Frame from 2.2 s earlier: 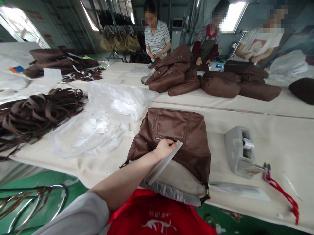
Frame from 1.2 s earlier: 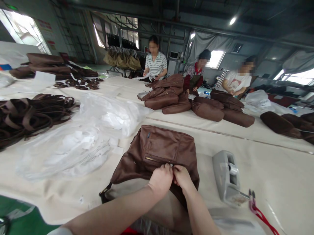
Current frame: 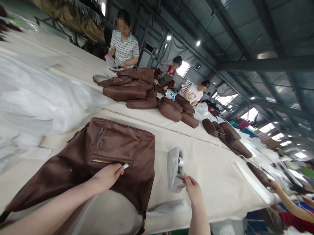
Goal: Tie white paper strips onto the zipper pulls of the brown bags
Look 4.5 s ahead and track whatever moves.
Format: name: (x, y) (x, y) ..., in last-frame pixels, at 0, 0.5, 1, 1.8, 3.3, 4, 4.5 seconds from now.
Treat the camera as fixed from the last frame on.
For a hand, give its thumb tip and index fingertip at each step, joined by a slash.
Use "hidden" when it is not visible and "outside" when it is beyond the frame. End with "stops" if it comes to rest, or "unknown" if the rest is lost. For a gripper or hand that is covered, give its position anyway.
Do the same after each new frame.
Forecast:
brown bag with front zipper pocket: (112, 155) (112, 155) (117, 155) (117, 154) (120, 158) stops
long white paper strip: (88, 209) (86, 209) (81, 211) (80, 214) (124, 174) (77, 232) outside
left hand: (121, 168)/(121, 175) (120, 169)/(120, 175) (122, 169)/(120, 178) (124, 168)/(120, 179) (111, 187)/(119, 177) (121, 179)/(117, 187) (118, 185)/(117, 189)
right hand: (185, 174)/(183, 178) (187, 188)/(185, 188) (180, 193)/(178, 198) (123, 174)/(119, 179) (123, 175)/(124, 187) (120, 180)/(117, 189) (120, 179)/(114, 186)

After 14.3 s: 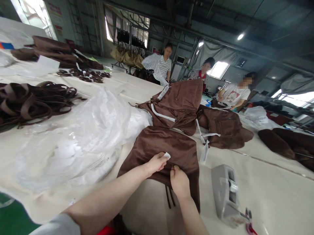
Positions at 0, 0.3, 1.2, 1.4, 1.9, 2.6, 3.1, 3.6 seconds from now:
small white paper piece: (167, 156) (168, 167) (165, 174) (166, 173) (171, 170) (174, 167) (172, 172) (174, 170)
left hand: (170, 158)/(168, 160) (171, 165)/(169, 169) (167, 176)/(164, 178) (167, 175)/(165, 177) (170, 171)/(171, 174) (174, 168)/(174, 174) (173, 169)/(174, 172) (171, 173)/(174, 171)
right hand: (174, 170)/(172, 173) (175, 168)/(170, 172) (171, 168)/(170, 170) (173, 170)/(170, 173) (179, 172)/(177, 176) (177, 177)/(173, 174) (175, 170)/(174, 173) (181, 165)/(173, 169)

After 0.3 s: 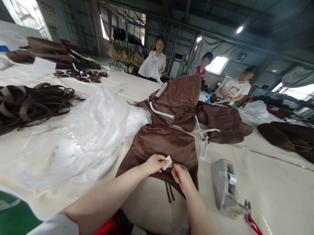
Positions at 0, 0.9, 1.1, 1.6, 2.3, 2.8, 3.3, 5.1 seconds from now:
small white paper piece: (167, 163) (165, 170) (166, 169) (171, 166) (173, 163) (171, 168) (173, 165) (172, 164)
left hand: (170, 161)/(168, 165) (167, 172)/(164, 173) (167, 170)/(165, 173) (170, 166)/(171, 170) (173, 164)/(173, 170) (172, 164)/(173, 168) (171, 169)/(173, 166) (175, 166)/(171, 169)
right hand: (174, 163)/(170, 168) (171, 163)/(170, 166) (172, 166)/(170, 169) (179, 167)/(176, 171) (176, 172)/(173, 170) (174, 166)/(173, 169) (180, 161)/(173, 164) (227, 188)/(225, 185)

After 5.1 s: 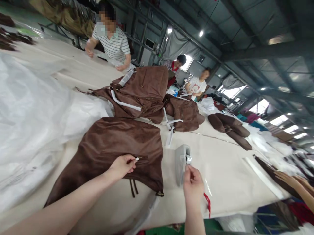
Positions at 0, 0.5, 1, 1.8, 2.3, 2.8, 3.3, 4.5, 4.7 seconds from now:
left hand: (139, 161)/(136, 165) (138, 162)/(135, 166) (138, 162)/(135, 166) (131, 164)/(134, 160) (130, 165)/(134, 164) (132, 166)/(136, 166) (132, 167)/(133, 163) stops
right hand: (184, 169)/(183, 167) (194, 176)/(192, 176) unknown

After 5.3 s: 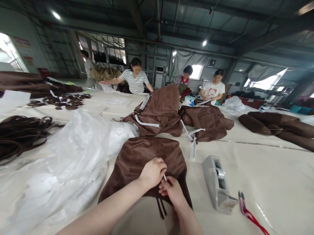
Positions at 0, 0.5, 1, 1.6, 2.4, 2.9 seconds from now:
small white paper piece: (165, 178) (172, 177) (171, 172) (169, 170) hidden hidden
left hand: (164, 170)/(165, 171) (167, 170)/(168, 170) (167, 172)/(167, 171) (165, 167)/(166, 165) (167, 164)/(170, 162) (168, 162)/(169, 159)
right hand: (162, 181)/(162, 183) (169, 178)/(169, 181) (169, 174)/(169, 174) (171, 176)/(170, 174) (172, 179)/(170, 178) (171, 178)/(169, 178)

